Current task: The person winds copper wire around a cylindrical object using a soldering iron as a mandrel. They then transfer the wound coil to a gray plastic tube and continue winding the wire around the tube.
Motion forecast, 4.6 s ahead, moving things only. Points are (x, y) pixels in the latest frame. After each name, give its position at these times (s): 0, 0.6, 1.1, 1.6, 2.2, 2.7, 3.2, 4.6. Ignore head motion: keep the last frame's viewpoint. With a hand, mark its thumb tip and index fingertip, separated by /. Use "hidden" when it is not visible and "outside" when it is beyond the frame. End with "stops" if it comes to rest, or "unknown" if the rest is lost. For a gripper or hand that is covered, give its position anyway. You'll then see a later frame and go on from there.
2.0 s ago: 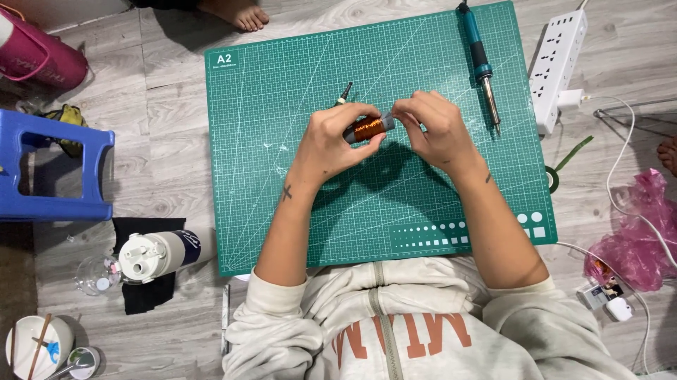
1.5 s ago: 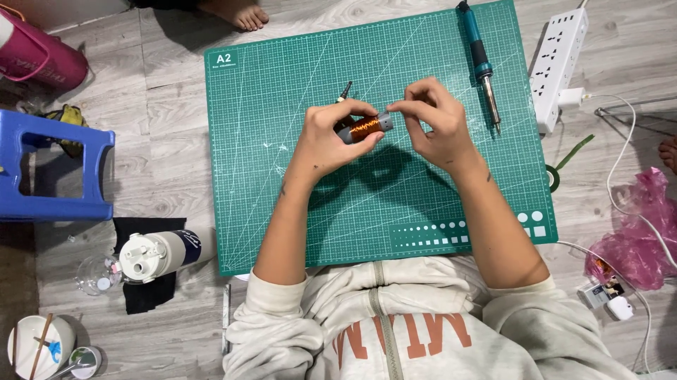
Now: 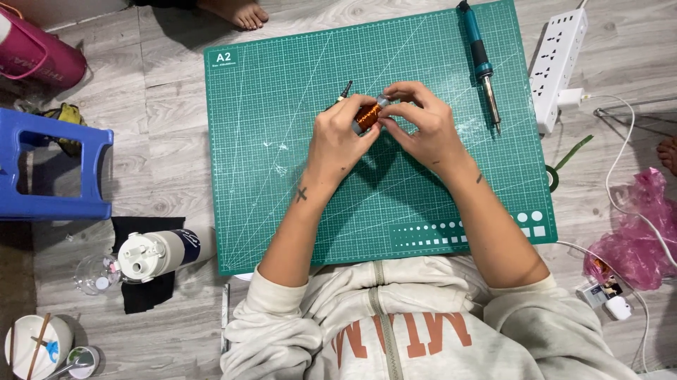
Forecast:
gray plastic tube wound with copper wire: (368, 115) (365, 111) (362, 107) (338, 94) (336, 99) (366, 131) (369, 125) (398, 83)
left hand: (376, 122)/(374, 101) (378, 118)/(368, 94) (373, 114)/(364, 91) (353, 96)/(335, 77) (356, 102)/(342, 80) (371, 144)/(377, 119) (372, 134)/(371, 102) (384, 127)/(364, 111)
right hand: (381, 114)/(382, 113) (382, 126)/(388, 129) (377, 123)/(367, 124) (387, 143)/(378, 153) (385, 147)/(366, 145) (373, 136)/(371, 111) (380, 130)/(373, 103) (397, 95)/(405, 66)

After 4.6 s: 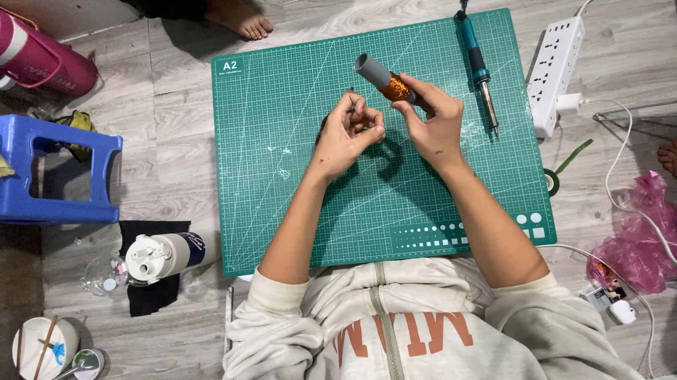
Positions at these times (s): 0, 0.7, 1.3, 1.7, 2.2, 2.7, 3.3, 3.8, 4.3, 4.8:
gray plastic tube wound with copper wire: (394, 87) (407, 71) (413, 67) (425, 59) (404, 74) (383, 95) (398, 79) (414, 67) (446, 49) (455, 45)
left hand: (381, 130)/(362, 114) (383, 142)/(363, 123) (382, 142)/(364, 127) (375, 140)/(360, 123) (388, 125)/(379, 115) (384, 122)/(371, 108) (379, 124)/(365, 110) (386, 131)/(363, 117) stops
right hand: (393, 99)/(400, 71) (410, 93)/(419, 61) (415, 84)/(426, 57) (424, 78)/(438, 50) (404, 95)/(418, 63) (384, 106)/(391, 82) (397, 93)/(408, 69) (413, 86)/(428, 58) (442, 69)/(460, 43) (449, 64)/(471, 38)

